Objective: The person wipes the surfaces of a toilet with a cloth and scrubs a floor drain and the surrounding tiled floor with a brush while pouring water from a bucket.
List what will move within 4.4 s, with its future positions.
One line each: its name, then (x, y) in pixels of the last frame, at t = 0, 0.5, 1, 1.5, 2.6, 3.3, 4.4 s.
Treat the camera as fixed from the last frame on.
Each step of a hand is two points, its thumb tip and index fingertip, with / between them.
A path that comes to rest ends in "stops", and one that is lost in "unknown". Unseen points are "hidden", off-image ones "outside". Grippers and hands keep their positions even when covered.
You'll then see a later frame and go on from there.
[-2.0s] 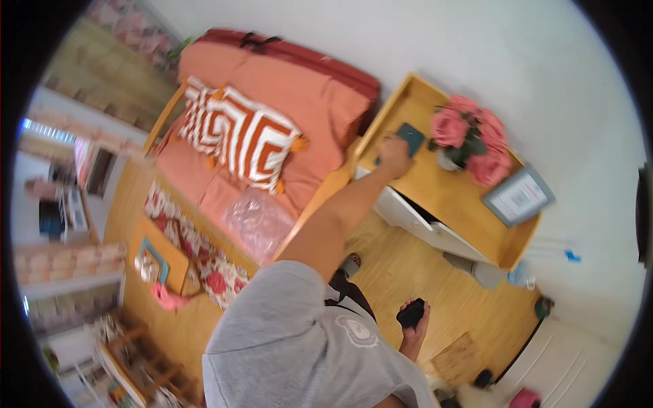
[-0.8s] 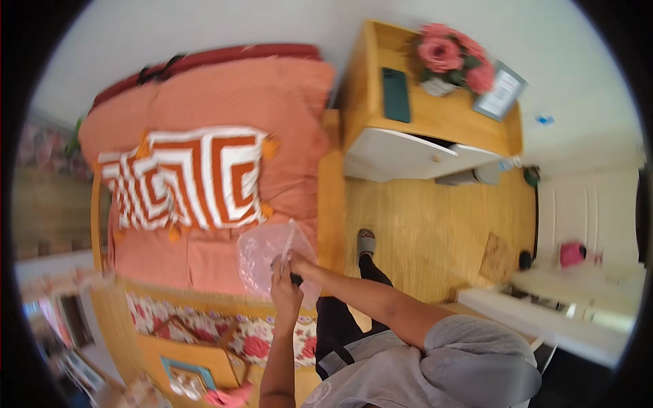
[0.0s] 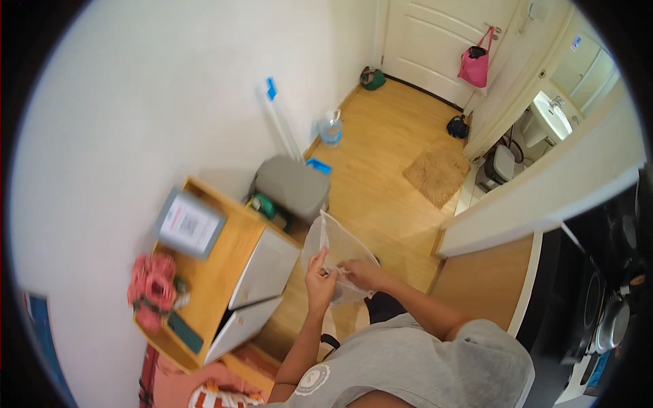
small black case: (340, 273) (365, 141) (374, 96) (367, 100) hidden hidden hidden
clear plastic bag: (338, 258) (355, 120) (363, 86) (359, 97) hidden hidden hidden
left hand: (333, 272)/(326, 249) (361, 106)/(358, 103) (370, 71)/(365, 74) (365, 75)/(363, 80) (467, 249)/(465, 257) outside outside
right hand: (347, 274)/(340, 267) (431, 172)/(429, 171) (428, 175)/(427, 176) (416, 124)/(416, 127) (397, 268)/(398, 271) outside outside

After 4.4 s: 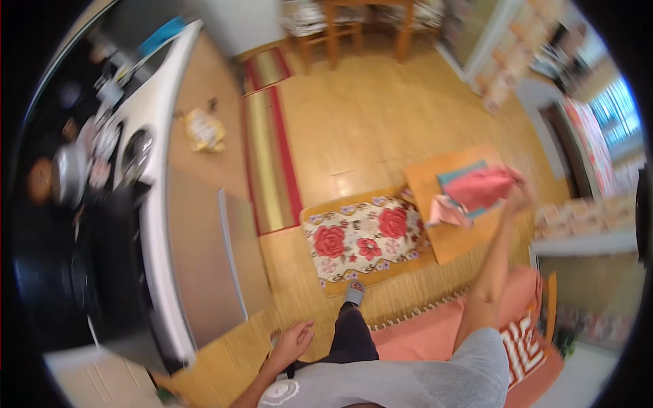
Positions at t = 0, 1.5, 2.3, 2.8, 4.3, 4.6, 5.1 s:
pink cleaning cloth: (477, 190) (138, 383) (131, 326) (120, 313) (137, 344) (145, 346) (129, 286)
gray lidded trash bin with black liner: (135, 299) (135, 299) (134, 292) (134, 293) (155, 342) stops
left hand: (310, 336)/(310, 326) (148, 393)/(146, 391) (131, 315)/(133, 315) (117, 306)/(119, 306) (141, 343)/(143, 343) (144, 344)/(146, 344) (103, 286)/(100, 285)
right hand: (515, 177)/(514, 173) (128, 360)/(128, 359) (139, 293)/(143, 294) (148, 291)/(151, 288) (165, 315)/(167, 315) (148, 307)/(150, 307) (132, 286)/(134, 282)

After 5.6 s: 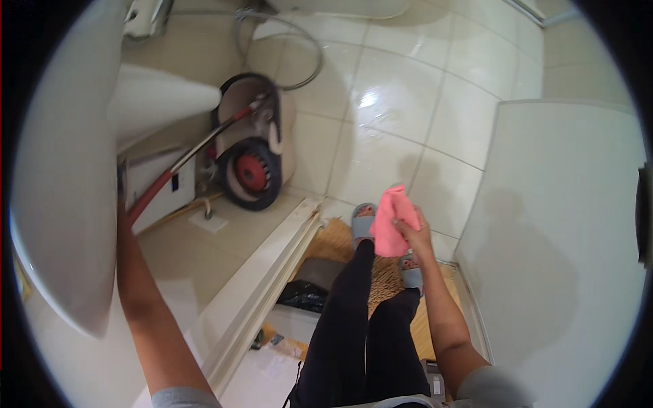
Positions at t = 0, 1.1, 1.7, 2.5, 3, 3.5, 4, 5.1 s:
pink cleaning cloth: (394, 220) outside outside outside outside outside outside hidden
white scrub brush with blue bristles: hidden (330, 82) outside outside outside outside hidden outside
left hand: (116, 180)/(106, 195) (325, 86)/(323, 100) (293, 7)/(266, 15) outside outside outside outside outside
right hand: (395, 220)/(403, 204) outside outside outside unknown

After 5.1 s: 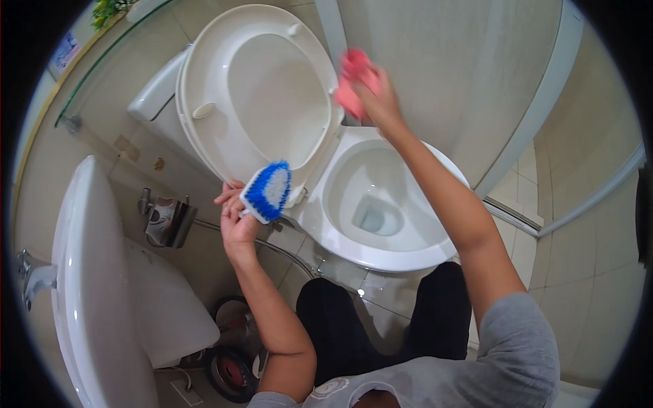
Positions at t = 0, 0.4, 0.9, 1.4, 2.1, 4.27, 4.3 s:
pink cleaning cloth: (356, 83) (212, 59) (262, 174) (338, 116) (444, 101) (346, 122) (341, 115)
white scrub brush with blue bristles: (266, 193) (263, 192) (257, 241) (269, 188) (355, 276) (358, 280) (360, 279)
white toilet seat: (262, 100) (250, 115) (252, 117) (257, 129) (384, 181) (370, 259) (370, 259)
white toilet lid: (272, 94) (272, 94) (272, 94) (272, 94) (272, 94) (376, 192) (380, 191)
left hand: (226, 183)/(227, 181) (217, 182)/(218, 181) (208, 218)/(217, 210) (227, 180)/(226, 179) (345, 239)/(350, 254) (360, 240)/(356, 258) (364, 239)/(359, 258)
right hand: (354, 78)/(367, 63) (208, 58)/(199, 46) (273, 191)/(257, 185) (327, 119)/(332, 102) (449, 104)/(447, 83) (347, 137)/(340, 130) (345, 122)/(341, 116)

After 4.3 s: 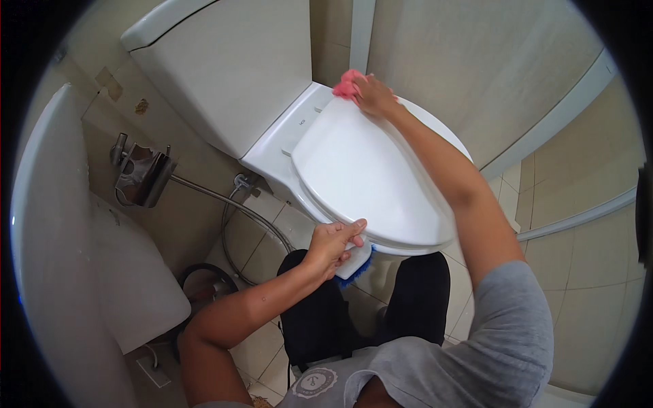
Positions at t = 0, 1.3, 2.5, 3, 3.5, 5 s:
pink cleaning cloth: (351, 86) hidden (383, 127) (373, 214) (361, 285) hidden
white scrub brush with blue bristles: (354, 261) (279, 289) (274, 220) (302, 225) (280, 224) hidden
left hand: (363, 219)/(355, 239) (269, 273)/(273, 259) (321, 210)/(300, 196) (323, 222)/(302, 201) (312, 218)/(284, 202) unknown
right hand: (354, 94)/(350, 87) outside (369, 132)/(372, 112) (446, 186)/(436, 187) (375, 255)/(365, 252) unknown

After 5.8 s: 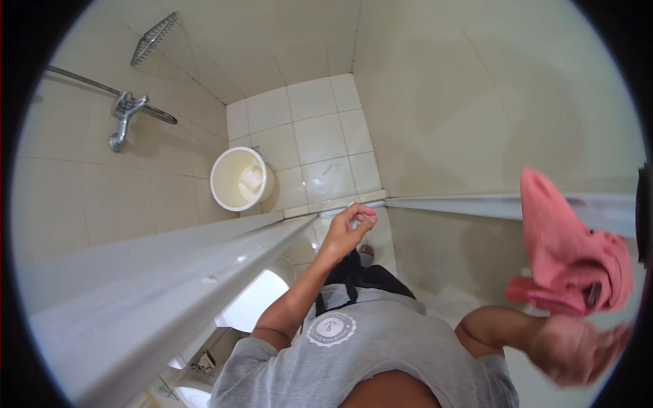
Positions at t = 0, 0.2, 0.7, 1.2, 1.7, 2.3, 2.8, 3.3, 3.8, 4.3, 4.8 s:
white scrub brush with blue bristles: (353, 217) (328, 186) (299, 174) (262, 162) hidden hidden (244, 156) (243, 180) (238, 172) (224, 168) hidden
left hand: (375, 219)/(373, 214) (355, 189)/(354, 186) (309, 163)/(306, 160) (267, 148)/(267, 149) (256, 132)/(254, 132) (255, 128)/(255, 130) (253, 133)/(251, 136) (251, 158)/(251, 161) (245, 155)/(247, 157) (232, 149)/(234, 152) (216, 139)/(215, 141)

